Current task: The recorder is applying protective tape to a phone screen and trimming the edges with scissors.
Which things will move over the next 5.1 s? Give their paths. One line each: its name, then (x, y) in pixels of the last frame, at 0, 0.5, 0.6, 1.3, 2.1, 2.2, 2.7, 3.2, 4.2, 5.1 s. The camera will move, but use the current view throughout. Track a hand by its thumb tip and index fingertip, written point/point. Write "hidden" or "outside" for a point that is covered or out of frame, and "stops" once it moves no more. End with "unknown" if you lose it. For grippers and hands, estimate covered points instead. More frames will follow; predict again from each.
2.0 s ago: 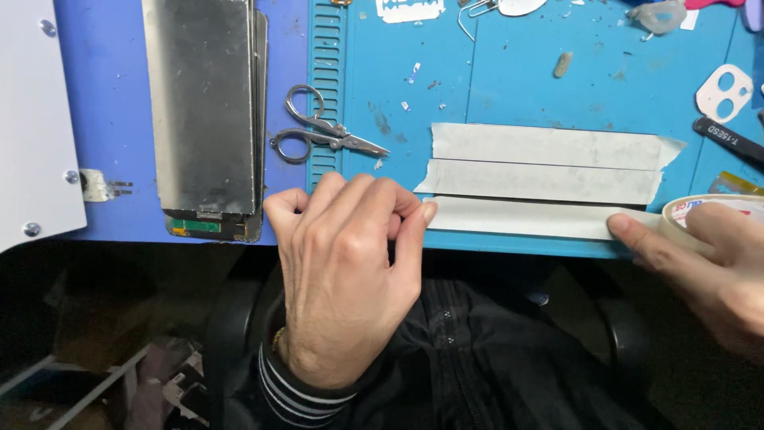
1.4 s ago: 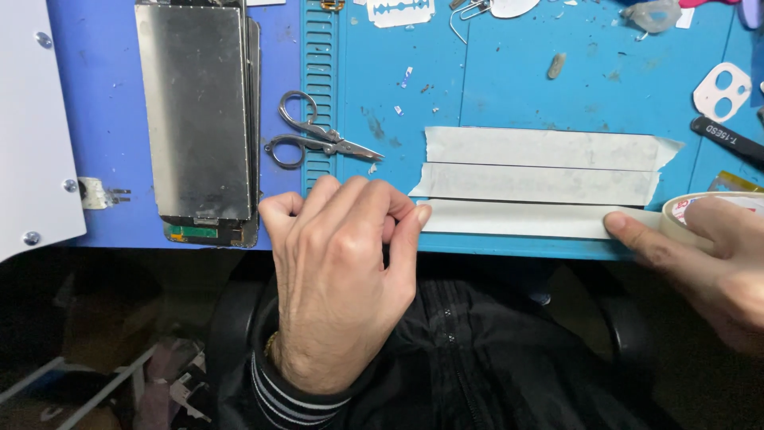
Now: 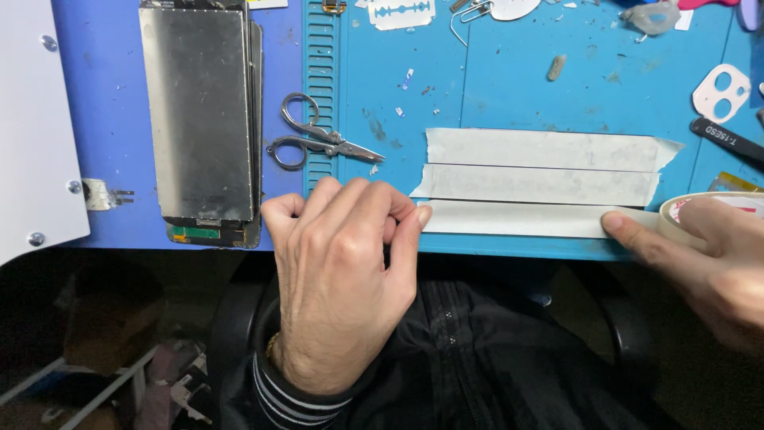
roll of masking tape: (709, 221) (708, 221) (709, 221) (706, 214) (687, 214) (680, 203) hidden hidden hidden hidden
left hand: (421, 206)/(399, 238) (421, 205)/(399, 236) (421, 205)/(399, 236) (423, 208)/(399, 231) (421, 203)/(401, 232) (424, 192)/(402, 227) (425, 156)/(407, 149) (511, 238)/(516, 167) (695, 266)/(710, 188) (702, 260)/(742, 191)
right hand: (679, 261)/(616, 206) (676, 260)/(614, 206) (676, 257)/(615, 205) (668, 252)/(613, 196) (660, 255)/(607, 194) (665, 261)/(608, 188) (630, 203)/(642, 185) (642, 199)/(653, 181) (651, 234)/(730, 211) (708, 197)/(723, 193)

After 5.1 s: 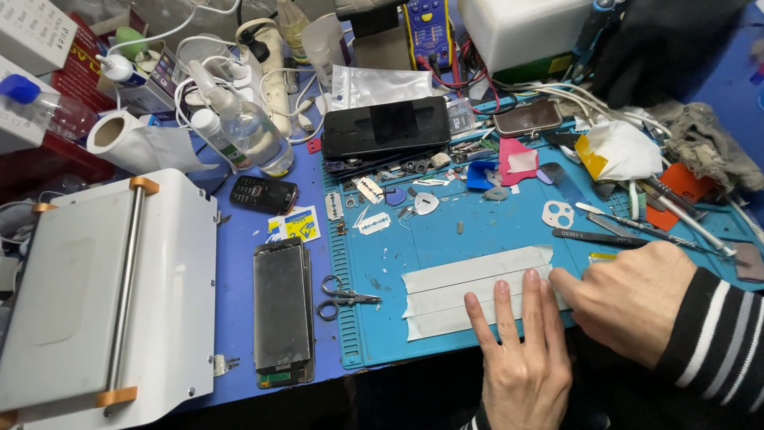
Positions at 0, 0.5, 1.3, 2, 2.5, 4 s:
roll of masking tape: hidden hidden (610, 286) (583, 281) hidden (676, 322)
left hand: (551, 326)/(545, 282) (553, 317)/(547, 279) (547, 331)/(527, 295) (539, 326)/(535, 282) (567, 324)/(532, 278) (559, 288)/(556, 259)
right hand: (586, 296)/(589, 290) (566, 312)/(590, 297) (585, 321)/(591, 277) (571, 287)/(604, 292) (571, 288)/(599, 285) (655, 358)/(621, 305)

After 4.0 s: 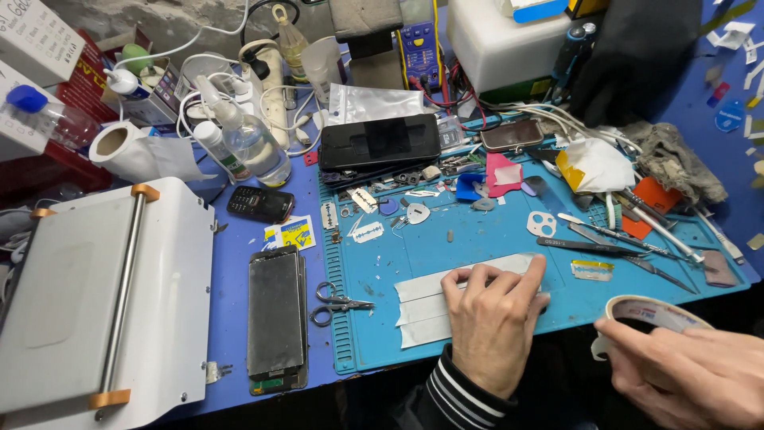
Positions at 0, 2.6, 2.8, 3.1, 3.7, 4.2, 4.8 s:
phone screen covered in white tape: (469, 300) (469, 300) (469, 300) (471, 287) (389, 273) (460, 342) (468, 364)
left hand: (545, 295)/(541, 266) (495, 338)/(488, 303) (519, 313)/(482, 241) (516, 320)/(478, 252) (417, 257)/(394, 225) (458, 288)/(472, 280) (472, 324)/(484, 316)

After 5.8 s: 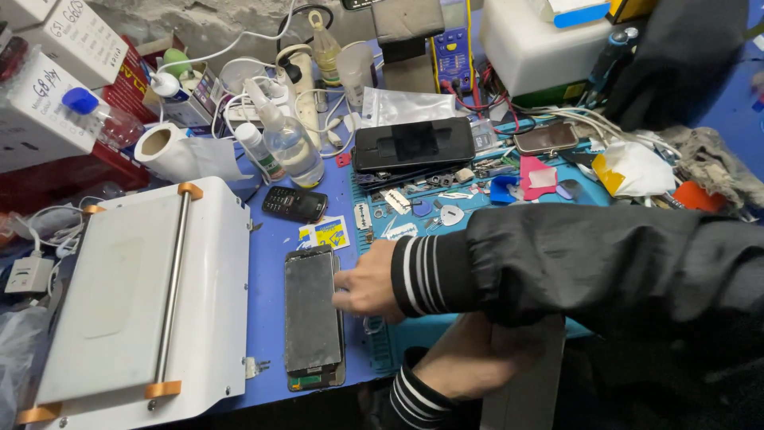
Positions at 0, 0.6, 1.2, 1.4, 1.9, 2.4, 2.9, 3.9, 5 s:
phone screen covered in white tape: (525, 373) (494, 339) (495, 333) (504, 334) (506, 334) (506, 337) (508, 337) (503, 331) (502, 332)
small metal scissors: (375, 313) (592, 288) (589, 275) (592, 273) (582, 292) (591, 280) (601, 267) (568, 285) (566, 287)
left hand: (539, 350)/(538, 295) (492, 288)/(508, 264) (488, 283)/(501, 262) (496, 285)/(509, 265) (496, 284)/(480, 280) (502, 293)/(488, 286) (514, 298)/(511, 291) (513, 294)/(512, 285) (518, 300)/(506, 279)
right hand: (382, 306)/(355, 294) (606, 286)/(579, 287) (584, 303)/(586, 281) (591, 301)/(612, 294) (607, 310)/(599, 284) (594, 304)/(594, 273) (610, 300)/(594, 267) (586, 319)/(572, 280) (588, 316)/(566, 281)

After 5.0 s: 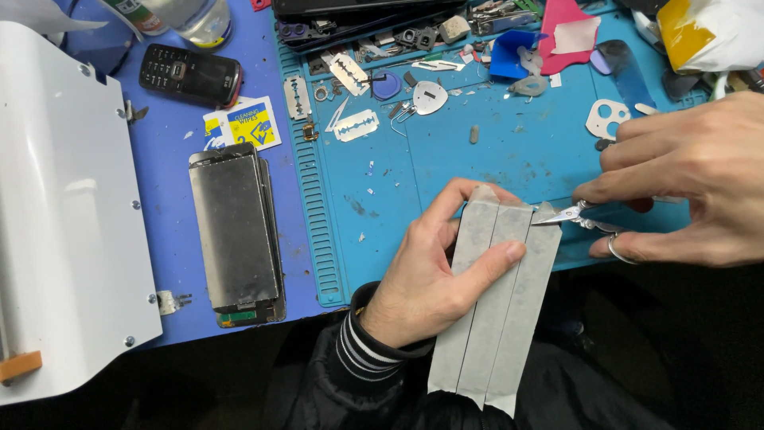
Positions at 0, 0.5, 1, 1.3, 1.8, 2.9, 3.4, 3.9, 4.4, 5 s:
small metal scissors: (577, 214) (581, 211) (571, 213) (575, 208) (564, 211) (552, 211) (553, 211) (554, 217) (538, 214) (529, 213)
left hand: (519, 247)/(505, 211) (519, 246)/(506, 211) (520, 246)/(508, 211) (521, 247)/(511, 210) (524, 250)/(513, 203) (530, 254)/(518, 204) (530, 258)/(521, 204) (530, 262)/(522, 199) (533, 263)/(521, 196) (537, 268)/(522, 185)
right hand: (594, 252)/(576, 203) (611, 241)/(584, 203) (595, 246)/(573, 201) (599, 240)/(580, 201) (585, 246)/(563, 207) (576, 251)/(549, 210) (582, 249)/(554, 212) (581, 261)/(548, 208) (564, 257)/(548, 213) (556, 254)/(534, 209)

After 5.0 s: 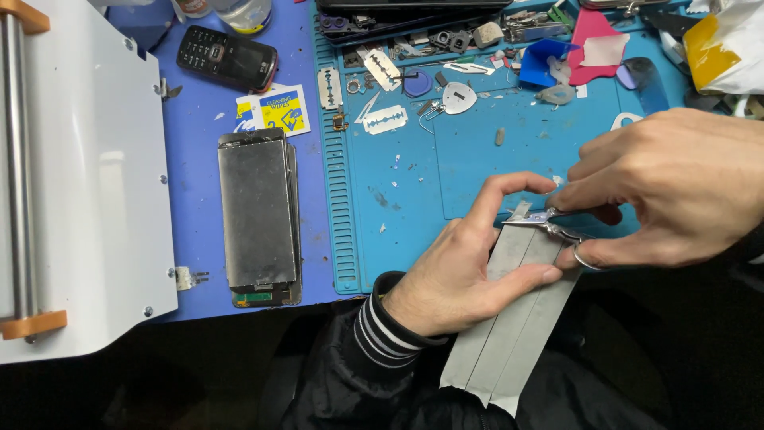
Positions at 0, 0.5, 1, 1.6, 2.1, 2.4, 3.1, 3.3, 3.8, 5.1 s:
phone screen covered in white tape: (511, 314) (514, 315) (510, 324) (522, 287) (539, 279) stops
small metal scissors: (548, 221) (559, 219) (555, 221) (621, 141) (598, 196) (559, 212) (626, 184) (654, 181) hidden hidden
small scrap of white tape: hidden hidden (526, 216) (603, 126) (578, 186) (553, 214) (529, 207) (551, 227) (529, 198) (539, 189)
left hand: (559, 272)/(549, 190) (562, 275)/(553, 187) (565, 287)/(555, 168) (539, 224)/(483, 124) (527, 213)/(498, 169) (576, 228)/(558, 194) (527, 212)/(529, 209) (544, 225)/(551, 229) (517, 220)/(536, 203) (513, 213)/(542, 184)
right hand: (573, 263)/(552, 218) (587, 260)/(560, 213) (582, 249)/(574, 211) (634, 197)/(622, 137) (608, 231)/(604, 192) (574, 219)/(602, 200) (640, 191)/(650, 141) (557, 238)/(553, 203) (530, 196)/(533, 184) (546, 180)/(545, 184)

